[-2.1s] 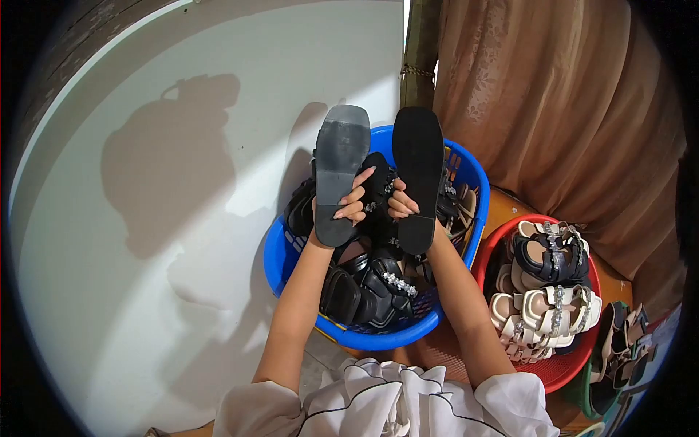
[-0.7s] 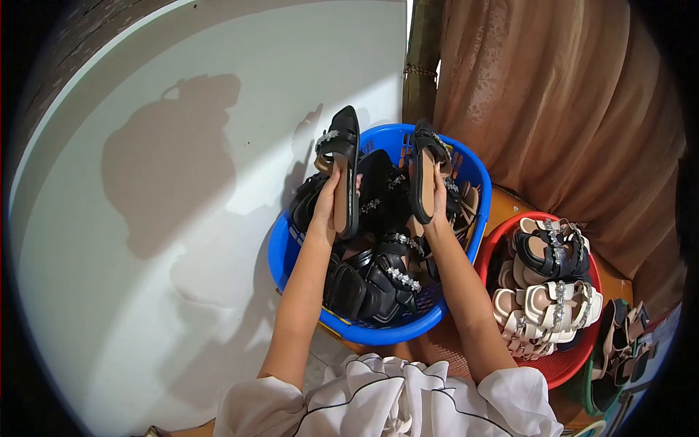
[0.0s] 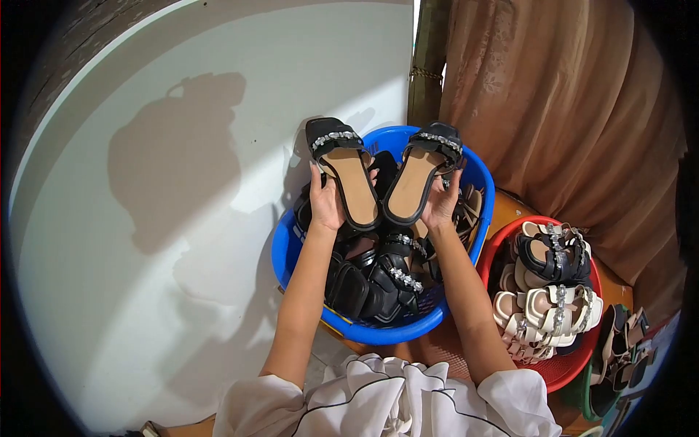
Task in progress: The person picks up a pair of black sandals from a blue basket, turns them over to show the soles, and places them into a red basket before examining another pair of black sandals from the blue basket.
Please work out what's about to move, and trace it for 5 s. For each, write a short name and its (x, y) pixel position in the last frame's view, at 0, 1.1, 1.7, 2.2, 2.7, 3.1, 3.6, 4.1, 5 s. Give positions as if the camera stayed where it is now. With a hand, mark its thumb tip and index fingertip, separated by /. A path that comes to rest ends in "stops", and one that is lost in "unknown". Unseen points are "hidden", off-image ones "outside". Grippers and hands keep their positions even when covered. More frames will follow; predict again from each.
black rhinestone slide sandal: (345, 173) (347, 172) (353, 173) (325, 165) (322, 169) (323, 167) (316, 164) (315, 165) (340, 155)
black rhinestone slide sandal: (422, 173) (424, 163) (420, 161) (391, 175) (389, 178) (390, 183) (378, 184) (373, 188) (394, 172)
left hand: (309, 164)/(354, 152) (331, 166)/(353, 154) (339, 167)/(363, 160) (306, 167)/(328, 157) (297, 172)/(322, 158) (297, 173)/(324, 160) (301, 175)/(327, 159) (311, 184)/(338, 159) (338, 180)/(353, 157)
right hand: (457, 170)/(429, 157) (455, 171)/(431, 155) (435, 173)/(420, 158) (387, 203)/(390, 188) (413, 221)/(398, 183) (454, 232)/(402, 181) (448, 229)/(388, 189) (425, 235)/(385, 199) (436, 209)/(414, 180)

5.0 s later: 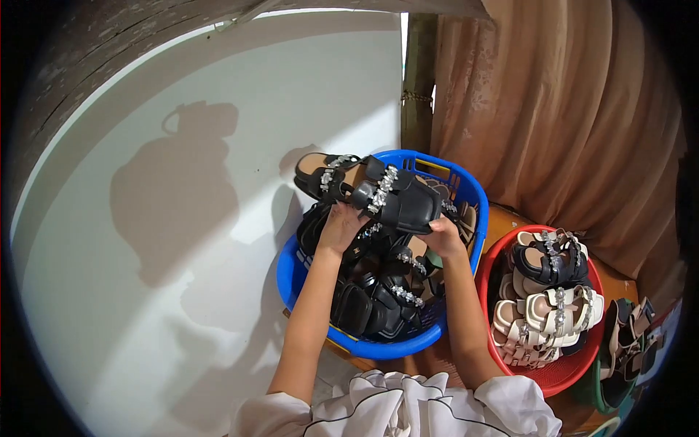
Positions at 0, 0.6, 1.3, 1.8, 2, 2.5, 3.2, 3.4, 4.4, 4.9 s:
black rhinestone slide sandal: (339, 181) (475, 277) (543, 366) (539, 358) (533, 361) stops
black rhinestone slide sandal: (390, 194) (521, 296) (573, 377) (566, 362) (557, 365) stops
black strappy sandal: (354, 310) (354, 310) (354, 310) (354, 310) (354, 310) (354, 310) (354, 310) (354, 310) (354, 308) (400, 308)
left hand: (339, 205)/(351, 183) (407, 297)/(429, 253) (511, 378)/(526, 337) (519, 366)/(519, 344) (522, 362)/(520, 345) (521, 363)/(523, 349) (435, 347)/(437, 334) (385, 323)/(388, 312) (279, 270)/(277, 261) (304, 269)/(305, 260)
right hand: (431, 226)/(409, 201) (563, 321)/(554, 299) (604, 383)/(606, 363) (592, 363)/(593, 348) (582, 365)/(583, 351) (577, 373)/(589, 344) (462, 360)/(459, 345) (436, 355)/(431, 341) (353, 329)/(346, 295) (408, 327)/(445, 279)

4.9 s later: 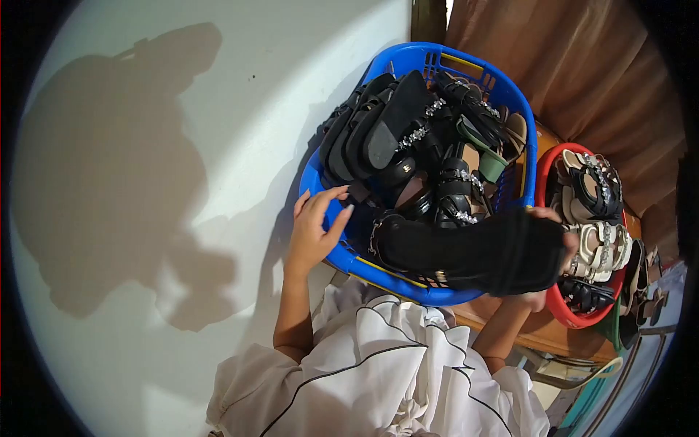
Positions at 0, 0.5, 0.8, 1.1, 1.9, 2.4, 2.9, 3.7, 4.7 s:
black strappy sandal: (491, 253) (495, 251) (496, 252) (486, 250) (481, 244) (470, 214) (471, 219) (522, 239) (492, 221)
black slide sandal with gold buckle: (402, 247) (402, 247) (414, 246) (407, 232) (428, 194) (419, 197) (432, 178) (399, 169) (445, 173)
left hand: (349, 210)/(346, 196) (392, 242)/(370, 207) (381, 233)/(373, 200) (376, 220)/(371, 190) (434, 175)/(444, 124) (415, 200)/(409, 146) (434, 165)/(428, 136) (446, 174)/(417, 186) (432, 146)/(440, 150)
right hand: (530, 291)/(568, 228) (558, 221)/(537, 187) (539, 202)/(514, 180) (533, 197)/(503, 178) (543, 206)/(517, 184) (528, 172)/(500, 157) (525, 181)/(497, 173) (532, 197)/(520, 193) (545, 191)/(516, 164)

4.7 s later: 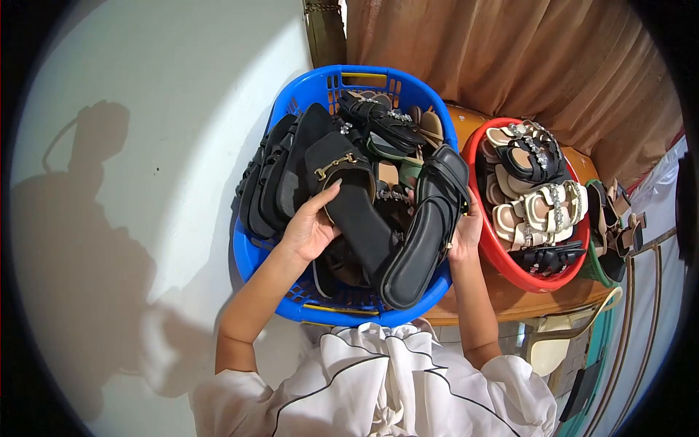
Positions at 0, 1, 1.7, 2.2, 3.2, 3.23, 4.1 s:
black strappy sandal: (428, 227) (433, 205) (415, 196) (385, 191) (386, 201) (390, 202) (540, 247)
black slide sandal with gold buckle: (355, 208) (348, 194) (326, 184) (314, 181) (322, 180) (323, 178) (509, 209)
left hand: (335, 186)/(348, 184) (320, 184)/(355, 181) (307, 182)/(346, 175) (313, 180)/(349, 178) (339, 213)/(360, 193) (339, 214)/(360, 193) (499, 209)/(495, 203)
right hand: (468, 187)/(430, 171) (508, 202)/(483, 172) (488, 200)/(473, 169) (456, 211)/(439, 175) (442, 203)/(427, 188) (446, 205)/(432, 189) (560, 265)/(563, 254)

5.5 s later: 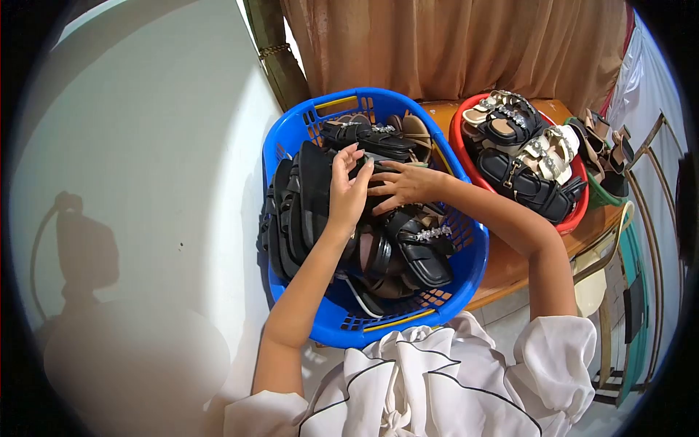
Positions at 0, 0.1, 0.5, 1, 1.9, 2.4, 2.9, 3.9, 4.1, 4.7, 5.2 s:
black jeweled slide sandal with tan insole: (399, 216) (399, 216) (406, 207) (406, 184) (391, 190) (403, 196) (405, 199) (411, 205) (405, 203) (423, 207) (417, 208)
black jeweled slide sandal with tan insole: (423, 246) (423, 246) (434, 242) (440, 139) (415, 143) (426, 145) (433, 145) (431, 146) (429, 149) (450, 153) (448, 153)
left hand: (371, 163)/(357, 147) (367, 162)/(355, 146) (365, 162)/(351, 140) (359, 183)/(375, 136) (368, 167)/(372, 161) (378, 175)/(382, 168) (380, 179)/(383, 167) (391, 184)/(395, 170) (387, 181)/(390, 173) (403, 187)/(406, 171) (397, 187)/(405, 169)
right hand: (396, 200)/(374, 211) (394, 198)/(373, 211) (409, 191)/(402, 187) (398, 192)/(397, 167) (427, 150)/(426, 141) (452, 143)/(441, 143) (464, 142)/(451, 140) (461, 142)/(448, 140) (454, 146)/(444, 144) (472, 144)/(471, 144) (471, 145)/(476, 141)

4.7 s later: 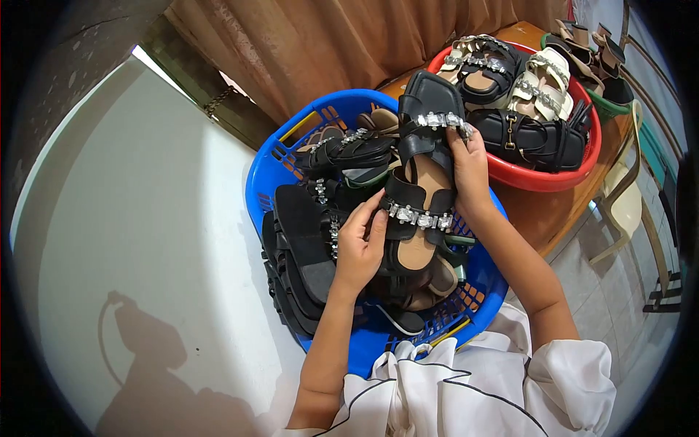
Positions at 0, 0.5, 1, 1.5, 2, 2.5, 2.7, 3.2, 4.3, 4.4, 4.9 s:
black jeweled slide sandal with tan insole: (417, 222) (410, 227) (411, 206) (393, 250) (347, 218) (359, 219) (357, 222) (362, 233) (363, 229) stops
black jeweled slide sandal with tan insole: (428, 142) (427, 144) (450, 137) (407, 163) (441, 155) (422, 176) (420, 178) (417, 204) stops
left hand: (385, 212)/(383, 190) (377, 217)/(379, 191) (343, 264)/(374, 185) (332, 231)/(371, 195) (300, 234)/(340, 197) (308, 199)/(345, 187) (302, 200)/(338, 185) (302, 200)/(348, 184) (327, 199)/(353, 190) stops
right hand: (448, 125)/(448, 122) (447, 127)/(453, 116) (475, 121)/(450, 117) (425, 144)/(403, 146) (475, 120)/(454, 114) (431, 144)/(428, 130) (430, 146)/(427, 131) (419, 159)/(412, 157) (416, 192)/(414, 151) (420, 184)/(418, 151) (424, 173)/(410, 161)

